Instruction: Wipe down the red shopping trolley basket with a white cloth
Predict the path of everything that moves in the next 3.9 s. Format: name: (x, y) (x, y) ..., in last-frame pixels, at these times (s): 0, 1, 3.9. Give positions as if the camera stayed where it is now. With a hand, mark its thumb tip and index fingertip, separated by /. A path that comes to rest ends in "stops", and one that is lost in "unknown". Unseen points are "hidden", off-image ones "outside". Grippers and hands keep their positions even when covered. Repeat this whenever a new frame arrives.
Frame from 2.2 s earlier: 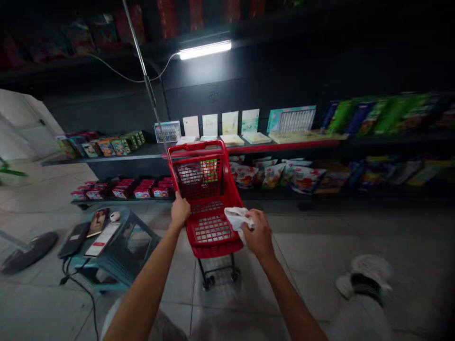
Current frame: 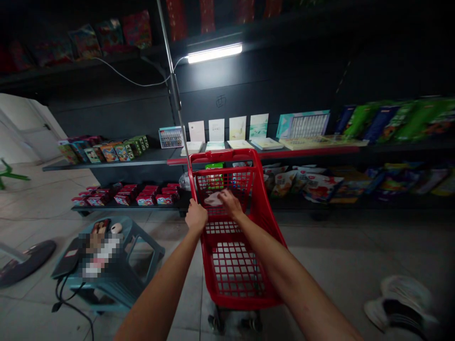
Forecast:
white cloth: (214, 199) (229, 191) (226, 278)
right hand: (220, 198)/(217, 194) (238, 189)/(234, 186) (215, 259)/(217, 255)

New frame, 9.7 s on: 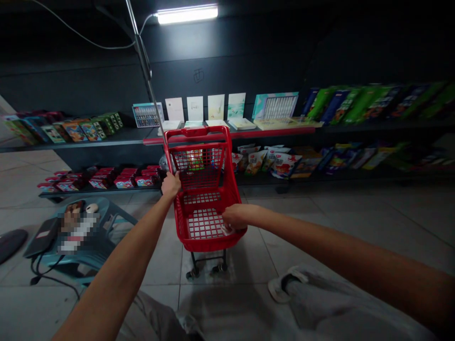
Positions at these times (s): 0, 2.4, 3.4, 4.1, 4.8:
red shopping trolley: (203, 195) (222, 182) (226, 182) (245, 180) (246, 179)
white cloth: (227, 228) hidden (255, 164) (289, 182) (201, 220)
left hand: (178, 172)/(173, 176) (179, 202)/(181, 207) (204, 196)/(200, 205) (224, 194)/(213, 207) (226, 193)/(213, 208)

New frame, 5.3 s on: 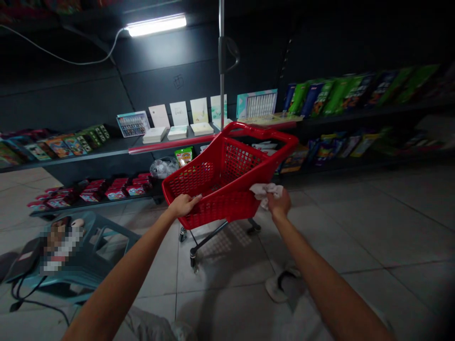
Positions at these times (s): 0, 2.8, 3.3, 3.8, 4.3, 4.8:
red shopping trolley: (222, 182) (216, 183) (215, 182) (212, 186) (205, 187) (197, 192)
white cloth: hidden hidden (251, 179) (281, 164) (262, 165) (247, 162)
left hand: (201, 196)/(189, 211) (197, 203)/(181, 211) (195, 207)/(180, 212) (182, 199)/(171, 212) (157, 200)/(157, 205) (150, 204)/(145, 213)

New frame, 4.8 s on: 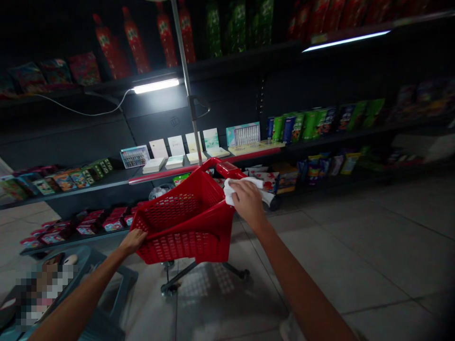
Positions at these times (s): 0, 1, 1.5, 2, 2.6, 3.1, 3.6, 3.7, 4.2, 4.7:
red shopping trolley: (192, 220) (186, 215) (181, 216) (177, 219) (175, 220) (177, 219) (180, 217) (181, 217) (181, 217) (182, 213)
white cloth: (233, 191) (223, 201) (210, 208) (208, 211) (202, 198) (204, 190) (224, 174) (223, 176) (213, 186) (181, 222)
left hand: (147, 234)/(142, 244) (196, 208)/(191, 220) (187, 212)/(185, 226) (181, 216)/(179, 230) (176, 218)/(172, 232) (168, 223)/(167, 234) (171, 220)/(171, 230) (171, 220)/(171, 229) (167, 220)/(169, 228) (164, 217)/(168, 223)
right hand: (238, 191)/(232, 184) (213, 205)/(212, 199) (212, 216)/(203, 210) (202, 210)/(196, 209) (202, 194)/(198, 196) (202, 185)/(200, 184) (223, 167)/(219, 169) (221, 171)/(218, 173) (218, 195)/(206, 184) (190, 240)/(172, 226)

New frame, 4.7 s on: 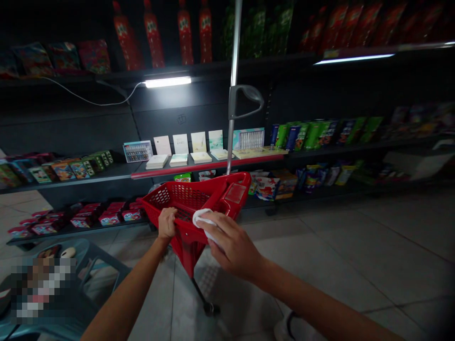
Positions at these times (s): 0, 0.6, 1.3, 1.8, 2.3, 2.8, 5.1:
red shopping trolley: (192, 211) (192, 209) (191, 208) (193, 213) (186, 215) (184, 221) (176, 218)
white cloth: (203, 220) (218, 208) (224, 185) (216, 193) (210, 201) (257, 158) (158, 221)
left hand: (174, 214)/(177, 220) (171, 210)/(174, 217) (170, 209)/(171, 216) (194, 205)/(193, 210) (206, 224)/(189, 219) (173, 226)/(166, 230) (150, 217)/(151, 227)
right hand: (212, 239)/(194, 223) (222, 208)/(213, 209) (225, 177)/(223, 181) (217, 183)/(218, 187) (212, 191)/(213, 192) (269, 156)/(269, 153) (167, 190)/(155, 212)

